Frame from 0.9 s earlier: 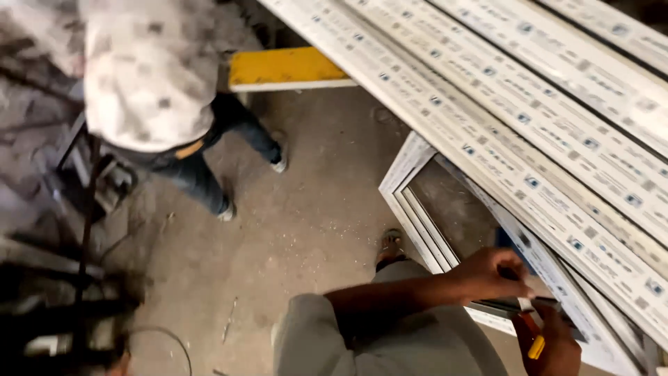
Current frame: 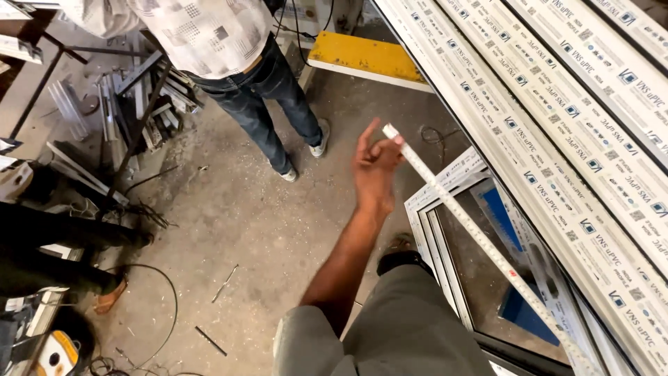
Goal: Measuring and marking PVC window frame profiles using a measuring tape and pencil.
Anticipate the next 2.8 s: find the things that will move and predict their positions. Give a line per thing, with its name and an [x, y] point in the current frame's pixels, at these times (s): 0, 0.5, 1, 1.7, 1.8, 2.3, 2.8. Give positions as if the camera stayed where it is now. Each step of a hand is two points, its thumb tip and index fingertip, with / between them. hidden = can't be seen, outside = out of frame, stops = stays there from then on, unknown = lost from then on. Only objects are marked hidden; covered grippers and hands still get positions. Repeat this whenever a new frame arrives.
measuring tape: [482, 240] [538, 266] [466, 203] [465, 188] [465, 189] [466, 188] [463, 194]
yellow and white marking pen: [589, 373] [612, 357] outside [600, 372] [602, 374] [595, 373] outside
left hand: [402, 145]/[392, 127] [495, 201]/[494, 207] [364, 65]/[365, 61] [367, 57]/[365, 48] [368, 56]/[367, 47] [369, 53]/[369, 44] [378, 52]/[377, 46]
right hand: [616, 343]/[623, 342] [591, 330]/[598, 328] [604, 363]/[621, 359] [579, 345]/[589, 350] [577, 346]/[588, 351] [576, 344]/[593, 347] [564, 348]/[575, 357]

